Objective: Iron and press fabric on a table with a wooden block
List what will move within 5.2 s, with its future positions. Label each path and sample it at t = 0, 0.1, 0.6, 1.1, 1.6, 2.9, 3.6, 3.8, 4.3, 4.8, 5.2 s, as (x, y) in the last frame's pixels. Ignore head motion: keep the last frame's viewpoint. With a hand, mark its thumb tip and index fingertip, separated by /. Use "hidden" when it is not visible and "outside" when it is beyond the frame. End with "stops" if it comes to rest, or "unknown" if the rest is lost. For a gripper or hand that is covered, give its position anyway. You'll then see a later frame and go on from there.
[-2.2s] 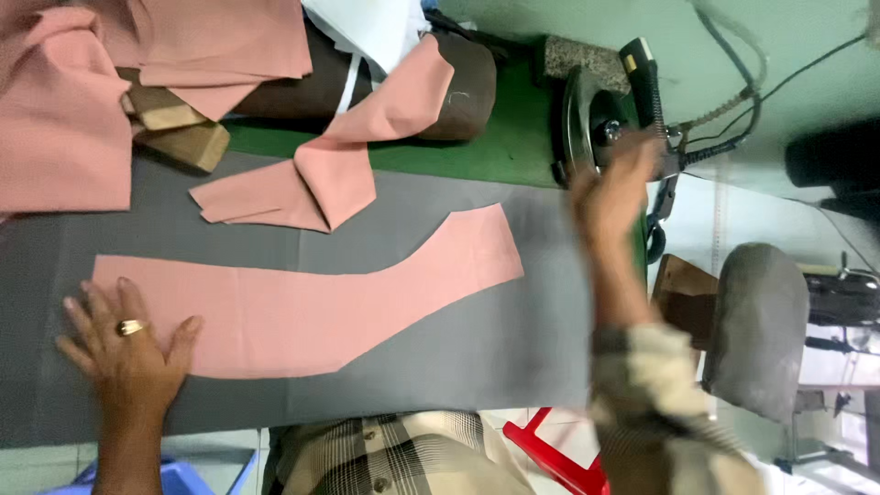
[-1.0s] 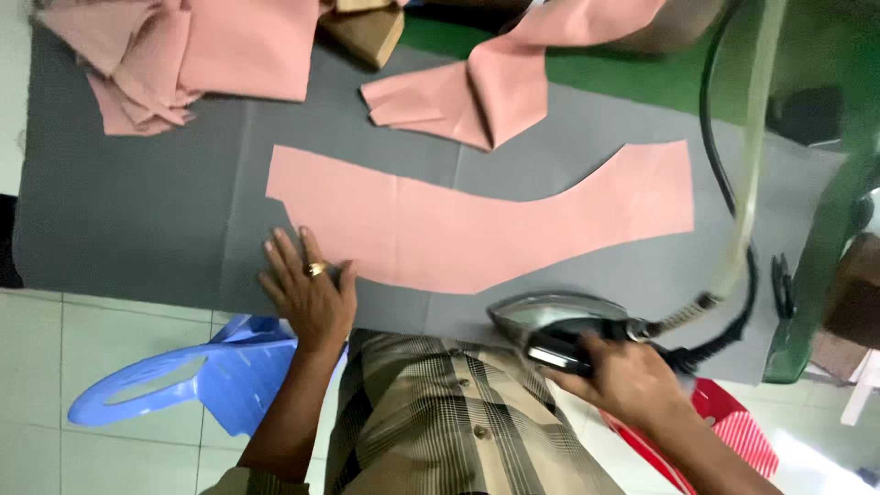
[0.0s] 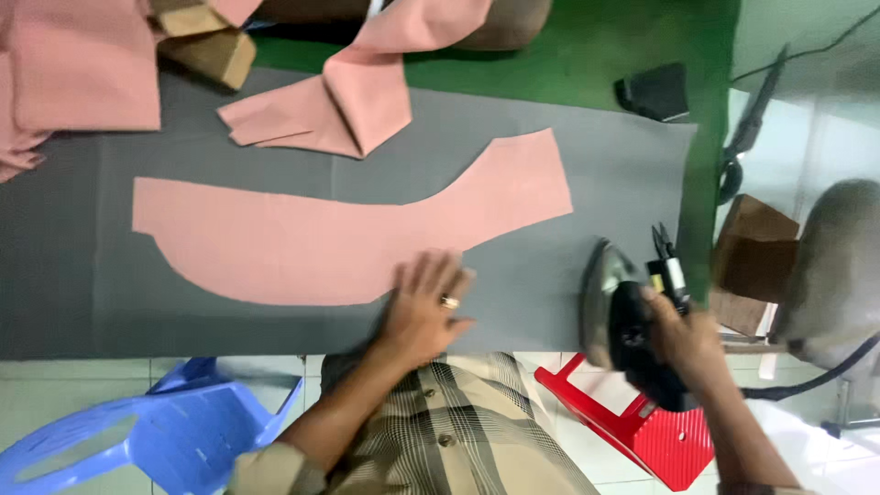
steam iron with black handle: (633, 323) (611, 330) (606, 317) (602, 282) (553, 178) (479, 224) (544, 147) (502, 188) (326, 256) (239, 281) (155, 258)
left hand: (470, 314)/(459, 262) (499, 329)/(509, 276) (494, 278)/(485, 226) (486, 230)/(474, 174) (469, 225)/(450, 169) (368, 261)/(329, 214) (381, 263)/(336, 212) (346, 267)/(305, 220) (243, 264)/(186, 229) (150, 270)/(100, 246) (134, 269)/(101, 244)
right hand: (652, 289)/(664, 335) (649, 278)/(660, 326) (604, 292)/(615, 305) (612, 260)/(608, 288) (545, 153)/(560, 175) (444, 281)/(465, 262) (534, 181)/(536, 153) (502, 227)/(493, 207) (316, 299)/(340, 280) (212, 295)/(259, 278) (107, 236)/(178, 231)

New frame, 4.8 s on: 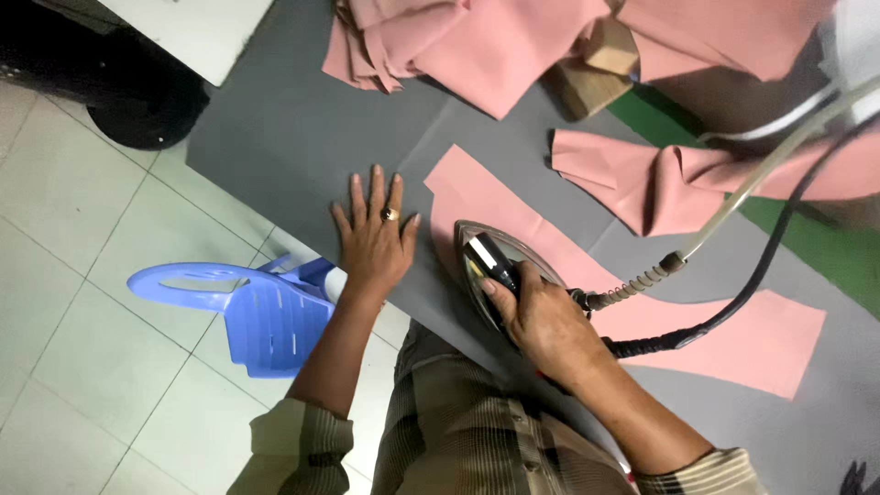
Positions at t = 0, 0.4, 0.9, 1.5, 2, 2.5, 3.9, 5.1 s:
steam iron with black handle: (520, 292) (475, 235) (443, 193) (548, 271) (530, 196) (533, 263) (578, 302) (665, 332)
left hand: (418, 218)/(396, 178) (411, 212)/(397, 176) (404, 211)/(387, 174) (457, 216)/(448, 161) (456, 208)/(441, 156) (447, 212)/(443, 161) (500, 262)/(512, 207) (556, 163)/(561, 143)
right hand: (488, 287)/(512, 287) (451, 195)/(480, 212) (420, 134)/(452, 156) (531, 254)/(557, 268) (496, 167)/(524, 177) (499, 245)/(525, 256) (559, 283)/(582, 303) (626, 347)/(656, 332)

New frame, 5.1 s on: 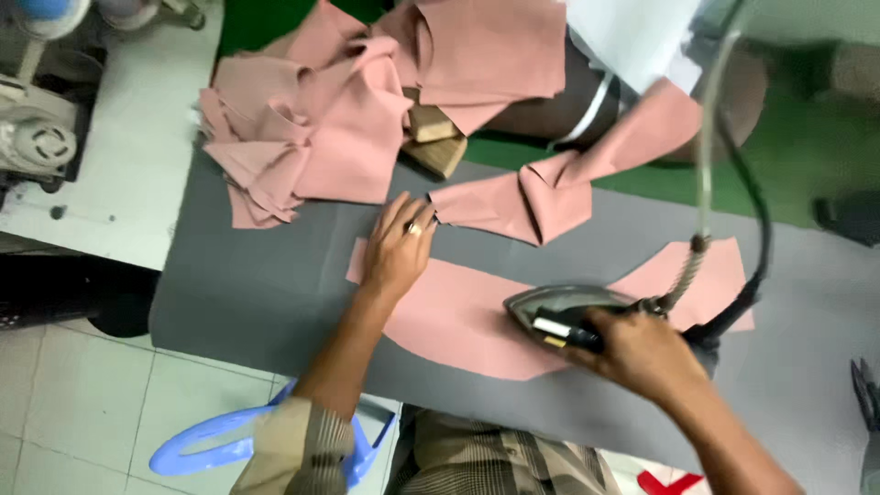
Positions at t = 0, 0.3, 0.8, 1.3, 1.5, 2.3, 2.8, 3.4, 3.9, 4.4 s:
steam iron with black handle: (594, 323) (548, 324) (528, 320) (431, 310) (384, 291) (467, 362) (561, 351) (560, 336) (473, 351) (586, 345)
wooden block: (430, 122) (433, 122) (396, 122) (353, 433) (332, 438) (369, 296) (382, 272) (378, 274) (376, 265) (398, 292)
left hand: (432, 226)/(429, 209) (423, 148)/(428, 142) (400, 148)/(397, 113) (271, 375)/(345, 361) (253, 386)/(315, 365) (371, 315)/(347, 272) (410, 290)/(415, 250) (409, 300)/(417, 262) (406, 286)/(406, 247) (425, 318)/(444, 287)
right hand: (565, 351)/(590, 325) (511, 355)/(534, 326) (485, 351)/(516, 321) (391, 307)/(428, 296) (332, 273)/(373, 267) (422, 401)/(454, 372) (524, 356)/(552, 356) (521, 381)/(542, 346) (443, 379)/(452, 350) (548, 349)/(584, 343)

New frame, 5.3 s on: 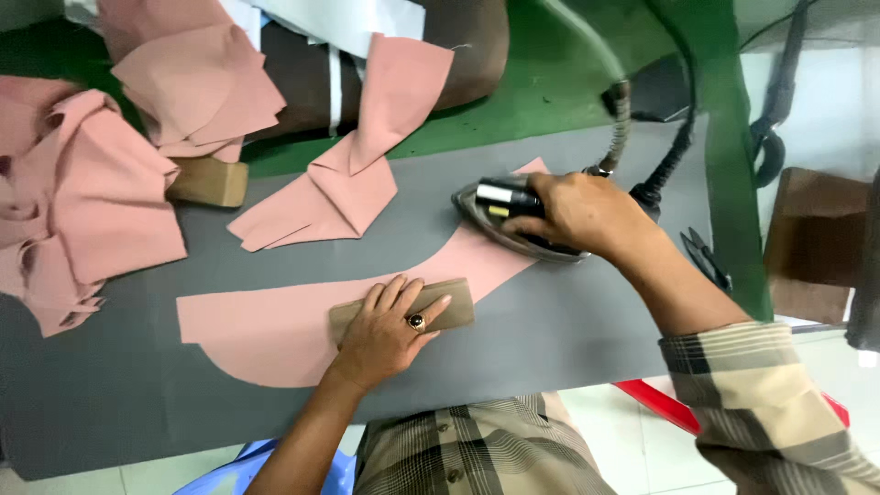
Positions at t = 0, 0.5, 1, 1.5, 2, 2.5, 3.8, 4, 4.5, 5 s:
steam iron with black handle: (539, 217) (532, 180) (583, 213) (634, 267) (676, 268) (481, 286) (498, 228) (457, 274) (283, 329) (186, 330)
wooden block: (401, 313) (414, 299) (420, 300) (504, 199) (433, 287) (309, 330) (292, 350) (240, 353) (156, 361) (111, 405)
left hand: (439, 333)/(449, 299) (449, 311)/(458, 276) (456, 309)/(460, 272) (538, 216)/(543, 174) (472, 294)/(467, 253) (343, 328)/(315, 295) (326, 355)/(315, 318) (277, 352)/(253, 317) (192, 349)/(139, 329) (142, 383)/(85, 378)
right hand: (516, 223)/(543, 198) (517, 215)/(521, 190) (574, 250)/(581, 234) (630, 307)/(612, 272) (663, 284)/(676, 259) (445, 326)/(466, 295) (496, 265)/(495, 243) (448, 315)/(437, 286) (236, 360)/(269, 321) (121, 352)/(177, 312)

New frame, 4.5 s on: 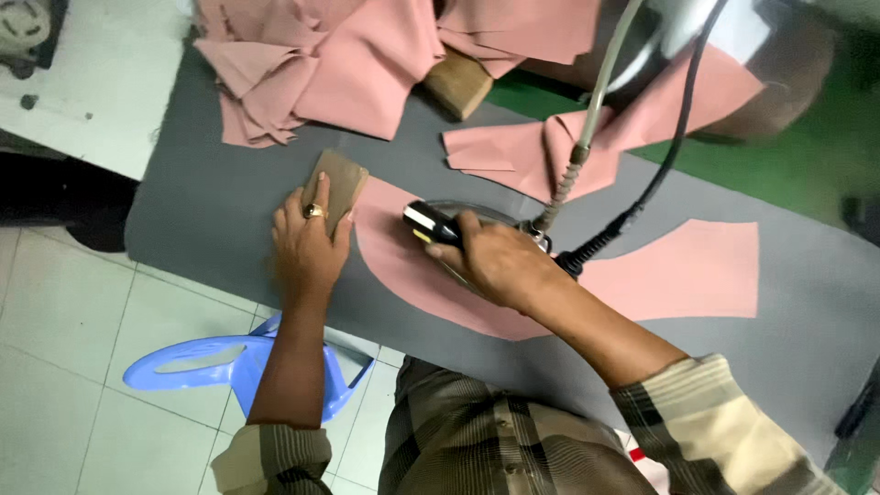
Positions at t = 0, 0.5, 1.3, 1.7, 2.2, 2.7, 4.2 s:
steam iron with black handle: (481, 247) (389, 202) (456, 294) (525, 324) (587, 308) (711, 293) (843, 406)
wooden block: (319, 213) (263, 230) (342, 214) (371, 253) (465, 309) (548, 306) (725, 217)
left hand: (350, 220)/(322, 177) (295, 226)/(255, 194) (377, 233)/(373, 185) (393, 280)/(415, 241) (489, 343)/(514, 317) (568, 336)/(603, 307) (743, 246)/(774, 207)
right hand: (435, 253)/(462, 234) (335, 190)/(382, 181) (411, 333)/(441, 301) (484, 366)/(511, 340) (571, 303)/(602, 306) (690, 292)/(722, 283) (861, 388)/(840, 395)

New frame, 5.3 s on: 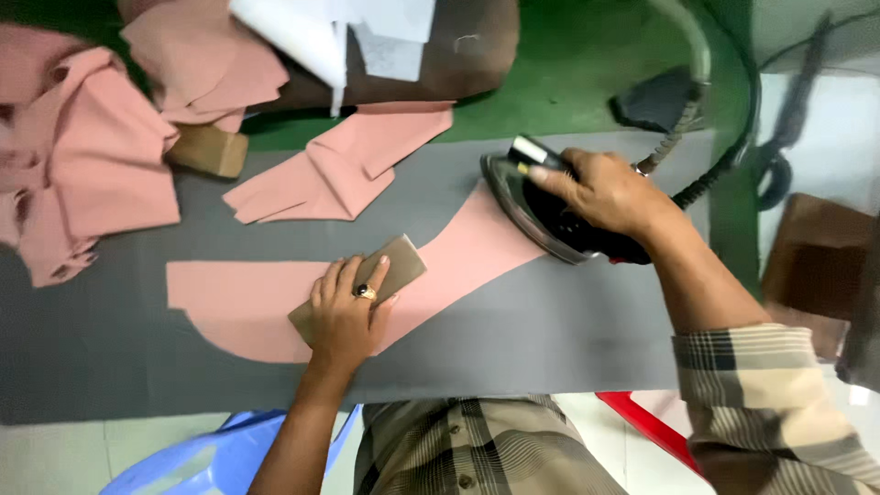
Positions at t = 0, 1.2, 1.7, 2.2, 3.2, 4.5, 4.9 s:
steam iron with black handle: (561, 206) (315, 376) (445, 379) (651, 275) (660, 206) stops
wooden block: (357, 292) (206, 318) (286, 362) (421, 332) (493, 273) (468, 156) (409, 142)
white fabric piece: (296, 33) (296, 33) (296, 33) (296, 33) (296, 33) (270, 3) hidden
left hand: (392, 298)/(385, 262) (247, 318)/(218, 283) (322, 381)/(321, 344) (455, 353)/(464, 316) (518, 296)/(514, 278) (286, 57)/(265, 33) unknown
right hand: (535, 161)/(560, 177) (267, 440)/(310, 384) (415, 428)/(458, 399) (685, 229)/(676, 262) (669, 183)/(684, 168) (468, 170)/(439, 135) (323, 174)/(379, 51)

